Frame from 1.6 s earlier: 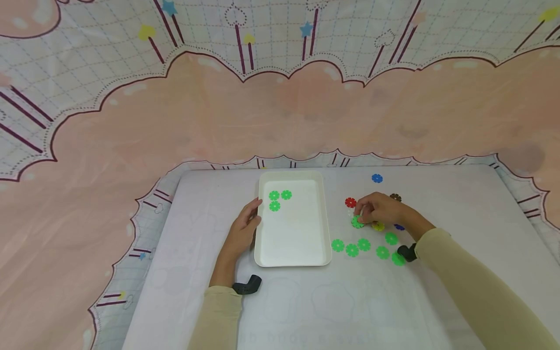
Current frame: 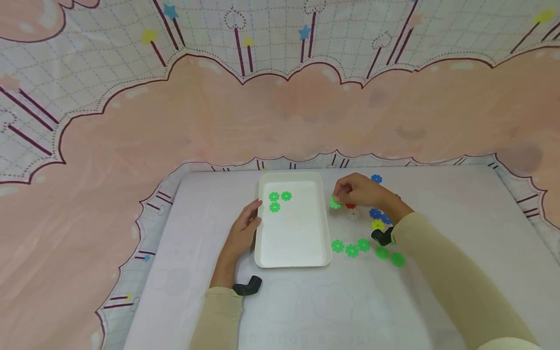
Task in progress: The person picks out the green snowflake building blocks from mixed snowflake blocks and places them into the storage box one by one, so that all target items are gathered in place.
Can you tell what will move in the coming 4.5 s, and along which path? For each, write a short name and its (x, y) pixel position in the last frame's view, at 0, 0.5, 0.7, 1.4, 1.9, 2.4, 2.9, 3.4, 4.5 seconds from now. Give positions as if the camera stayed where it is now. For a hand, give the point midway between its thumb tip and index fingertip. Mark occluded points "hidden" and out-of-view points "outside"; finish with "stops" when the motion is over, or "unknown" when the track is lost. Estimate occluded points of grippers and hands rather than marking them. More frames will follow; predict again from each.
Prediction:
green snowflake block: (335, 202) (317, 198) (310, 198) (291, 203) (287, 205) stops
right hand: (328, 201) (311, 195) (304, 196) (286, 201) stops

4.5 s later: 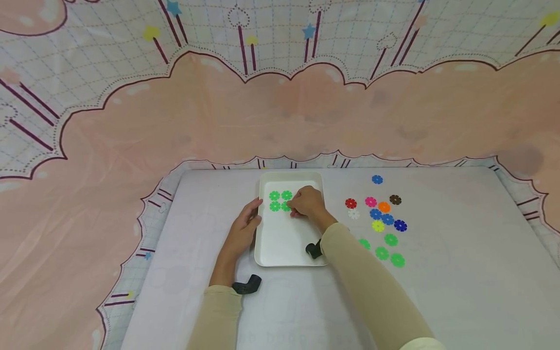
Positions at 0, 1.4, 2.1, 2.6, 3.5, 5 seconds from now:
right hand: (285, 205) (296, 203) (323, 213) (350, 225) (379, 234) (387, 239)

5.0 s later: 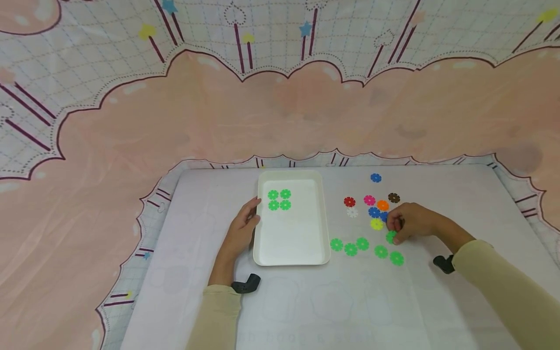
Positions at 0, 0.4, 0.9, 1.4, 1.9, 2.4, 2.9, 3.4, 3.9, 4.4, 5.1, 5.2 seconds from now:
green snowflake block: (391, 237) (391, 235) (385, 231) (370, 222) (349, 214) (325, 213) (303, 215) (286, 214) (277, 216) stops
right hand: (385, 237) (382, 234) (375, 227) (361, 218) (339, 211) (316, 210) (296, 211) (282, 211) (274, 214) stops

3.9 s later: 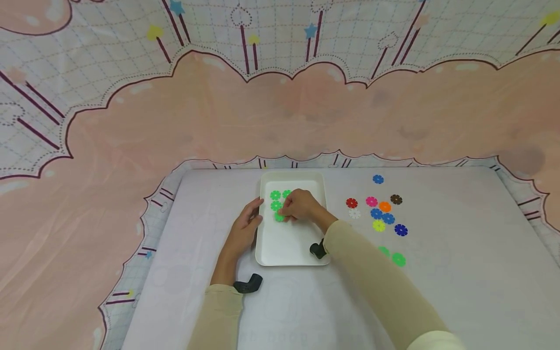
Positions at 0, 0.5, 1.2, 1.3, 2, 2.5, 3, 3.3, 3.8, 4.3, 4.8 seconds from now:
right hand: (276, 214) (275, 216) (275, 216) (274, 216) (274, 216) (274, 214) (281, 209) (288, 204) (303, 210) (316, 221) (328, 230)

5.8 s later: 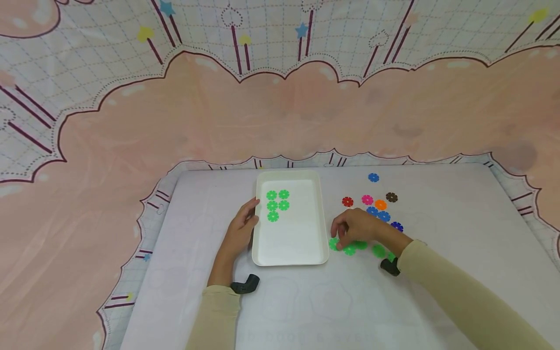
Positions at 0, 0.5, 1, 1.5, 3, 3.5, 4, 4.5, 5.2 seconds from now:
green snowflake block: (334, 243) (335, 242) (337, 242) (337, 239) (321, 226) (311, 224) (298, 221) (289, 218) (285, 216)
right hand: (329, 243) (330, 242) (331, 240) (330, 236) (313, 224) (303, 222) (290, 219) (285, 215) (281, 215)

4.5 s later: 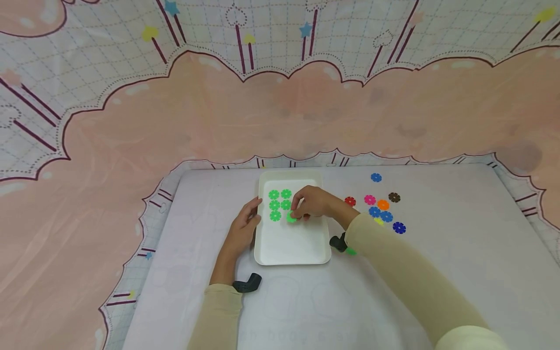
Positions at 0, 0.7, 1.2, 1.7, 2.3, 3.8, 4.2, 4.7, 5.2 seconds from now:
right hand: (287, 215) (284, 214) (284, 216) (286, 216) (286, 216) (306, 210) (319, 215) (339, 224) (359, 230)

